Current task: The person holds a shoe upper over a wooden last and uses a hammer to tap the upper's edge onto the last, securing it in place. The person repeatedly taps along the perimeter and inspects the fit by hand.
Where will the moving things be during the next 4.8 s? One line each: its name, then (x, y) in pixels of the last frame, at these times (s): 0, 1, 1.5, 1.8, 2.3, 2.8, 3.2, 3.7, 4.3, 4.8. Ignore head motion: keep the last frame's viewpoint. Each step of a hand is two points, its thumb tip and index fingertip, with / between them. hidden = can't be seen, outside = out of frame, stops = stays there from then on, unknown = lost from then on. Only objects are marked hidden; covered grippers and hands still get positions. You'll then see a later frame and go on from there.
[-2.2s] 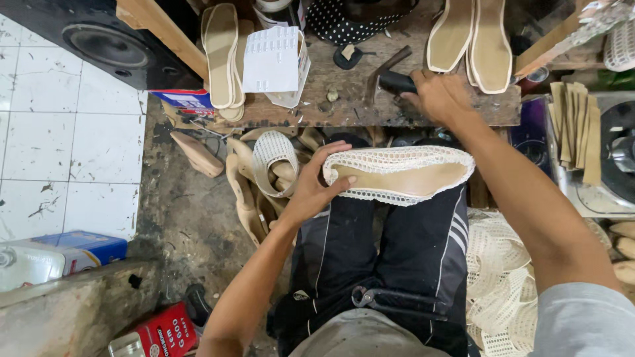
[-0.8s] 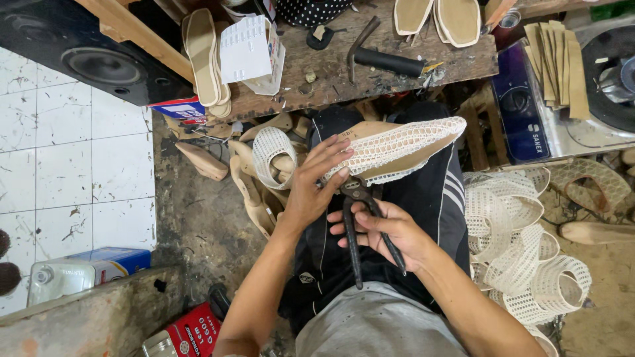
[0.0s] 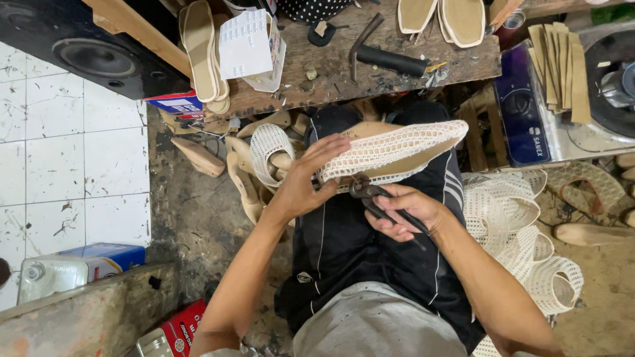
white mesh shoe on wooden last: (389, 152) (391, 155) (356, 119) (381, 129) (381, 130) (381, 134) (381, 133) (384, 136) (383, 133) (382, 131)
dark metal pincers: (383, 203) (404, 45) (404, 45) (404, 45) (404, 43) (426, 13) (485, 132) (393, 178) (387, 171) (401, 161)
left hand: (333, 184)/(350, 148) (345, 180)/(343, 143) (367, 162)/(360, 131) (363, 147)/(361, 118) (362, 151)/(361, 126) (360, 143)/(364, 125) (362, 152)/(368, 129) (364, 160)/(371, 138) (370, 153)/(373, 124) (375, 151)/(379, 119)
right hand: (378, 203)/(366, 212) (399, 129)/(393, 89) (412, 168)/(410, 143) (450, 77)/(451, 70) (410, 49)/(402, 27) (421, 16)/(434, 8) (477, 136)/(469, 135) (385, 192)/(393, 185) (380, 182)/(395, 180) (407, 180)/(414, 172)

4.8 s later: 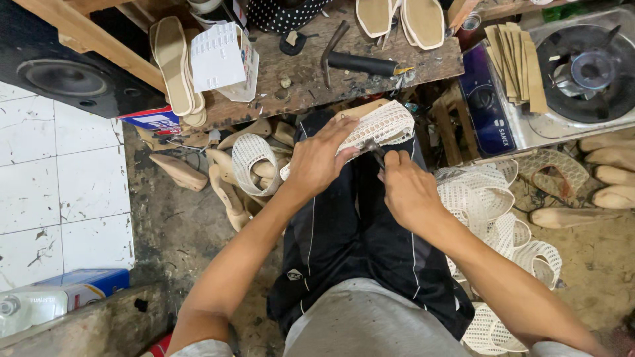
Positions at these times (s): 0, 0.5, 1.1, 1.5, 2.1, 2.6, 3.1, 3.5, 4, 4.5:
dark metal pincers: (380, 160) (389, 154) (400, 154) (402, 179) (360, 188) (357, 190) (345, 197) (348, 193) (350, 188) (354, 190)
left hand: (354, 152)/(355, 121) (361, 143)/(369, 109) (381, 128)/(385, 99) (373, 150)/(379, 107) (336, 182)/(345, 144) (335, 184)/(345, 144) (328, 187)/(345, 143) (326, 174)/(341, 142) (331, 168)/(341, 140) (329, 176)/(342, 144)
right hand: (387, 178)/(393, 169) (396, 172)/(402, 164) (405, 173)/(409, 164) (387, 185)/(390, 185) (353, 201)/(360, 199) (348, 200)/(357, 195) (353, 212)/(359, 206) (365, 211)/(363, 200) (364, 204)/(364, 195) (358, 208)/(367, 203)

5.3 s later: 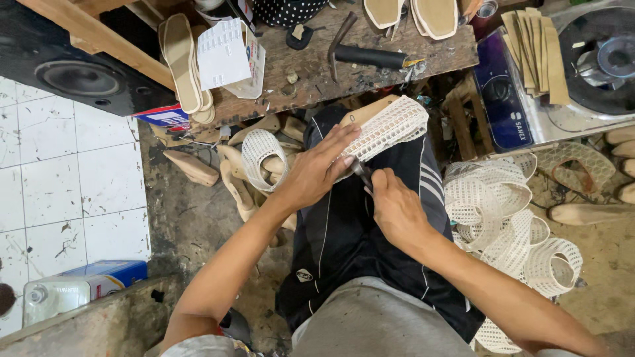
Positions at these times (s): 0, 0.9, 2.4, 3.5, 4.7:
white mesh shoe on wooden last: (373, 132) (372, 131) (366, 133) (377, 151) (376, 151)
hammer with black handle: (361, 56) (361, 56) (361, 56) (390, 31) (445, 161)
dark metal pincers: (365, 178) (380, 167) (406, 148) (384, 272) (384, 272)
left hand: (349, 159)/(356, 129) (362, 152)/(365, 120) (389, 131)/(394, 98) (346, 184)/(344, 141) (347, 177)/(348, 140)
right hand: (376, 194)/(379, 187) (394, 182)/(395, 174) (417, 168)/(420, 157) (383, 35)/(391, 37) (434, 177)/(436, 175)

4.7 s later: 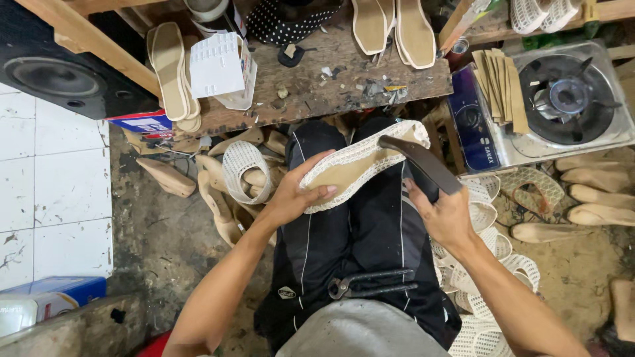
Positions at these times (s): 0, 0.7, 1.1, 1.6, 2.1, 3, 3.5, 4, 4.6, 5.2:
white mesh shoe on wooden last: (361, 167) (371, 163) (371, 164) (371, 162) (370, 164) (363, 165) (359, 168) (355, 169) (359, 150) (358, 152)
hammer with black handle: (425, 178) (398, 198) (394, 230) (360, 214) (388, 195) (427, 172) (467, 168) (486, 138) (392, 173) (384, 172)
left hand: (333, 191)/(334, 155) (339, 193)/(341, 155) (337, 191)/(339, 151) (341, 191)/(341, 150) (340, 191)/(338, 153) (335, 192)/(336, 154) (325, 206)/(330, 158) (384, 160)/(384, 113) (320, 157)/(303, 135) (321, 158)/(327, 143)
right hand: (414, 194)/(416, 191) (377, 207)/(388, 199) (369, 219)/(380, 206) (357, 223)/(367, 202) (374, 207)/(385, 203) (414, 186)/(419, 179) (446, 166)/(448, 180) (460, 145)/(458, 151) (375, 181)/(376, 181) (368, 182)/(371, 183)

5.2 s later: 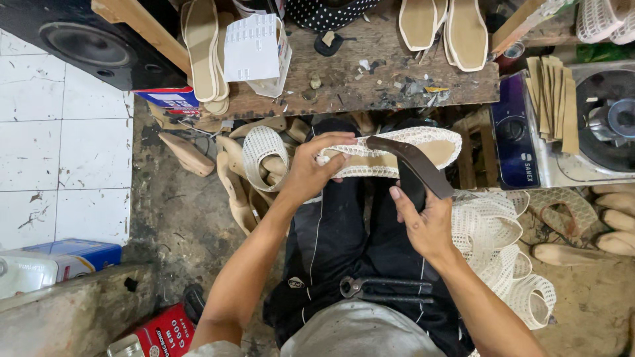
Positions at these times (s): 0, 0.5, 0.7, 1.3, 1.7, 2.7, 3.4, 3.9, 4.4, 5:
white mesh shoe on wooden last: (387, 155) (389, 150) (389, 149) (388, 149) (382, 151) (374, 153) (364, 154) (374, 167) (382, 183) (379, 184)
hammer with black handle: (413, 180) (395, 187) (395, 180) (396, 181) (429, 188) (454, 172) (487, 141) (389, 79) (396, 82) (396, 82)
left hand: (347, 157)/(356, 142) (345, 156)/(347, 138) (343, 154)/(342, 136) (341, 151)/(339, 134) (339, 153)/(338, 137) (330, 156)/(328, 140) (318, 163)/(309, 139) (323, 204)/(308, 158) (327, 167)/(338, 153) (399, 197)/(366, 125)
right hand: (395, 188)/(397, 190) (377, 190)/(390, 186) (384, 193)/(395, 191) (384, 194)/(390, 187) (408, 191)/(412, 192) (436, 180)/(437, 181) (470, 146)/(469, 157) (395, 93)/(401, 71) (416, 215)/(404, 171) (390, 236)/(398, 181)

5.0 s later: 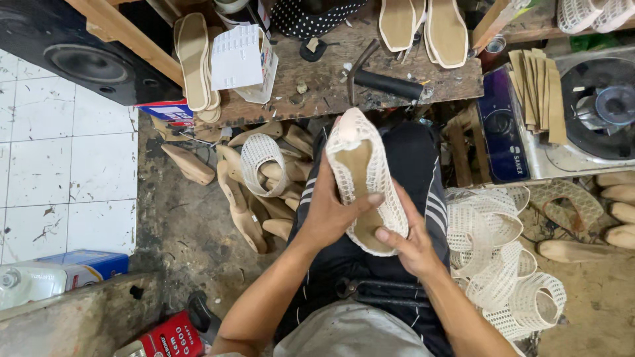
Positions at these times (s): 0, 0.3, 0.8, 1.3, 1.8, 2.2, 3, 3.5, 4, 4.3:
white mesh shoe on wooden last: (364, 181) (373, 193) (386, 195) (381, 197) (364, 169) (363, 172) (359, 172) (355, 175) (353, 176) (350, 175)
left hand: (378, 191)/(347, 123) (394, 183)/(370, 123) (342, 124)/(376, 112) (368, 118)/(393, 122) (393, 182)/(409, 122) (396, 186)/(408, 136) (394, 186)/(401, 140) (391, 189)/(396, 146) (390, 188)/(386, 150) (379, 190)/(370, 152)
right hand: (379, 232)/(387, 179) (377, 234)/(386, 195) (385, 250)/(375, 200) (369, 247)/(379, 198) (449, 142)/(430, 129) (422, 133)/(404, 145) (408, 136)/(395, 148) (401, 141)/(396, 153) (392, 146)/(399, 152) (391, 129)/(392, 134)

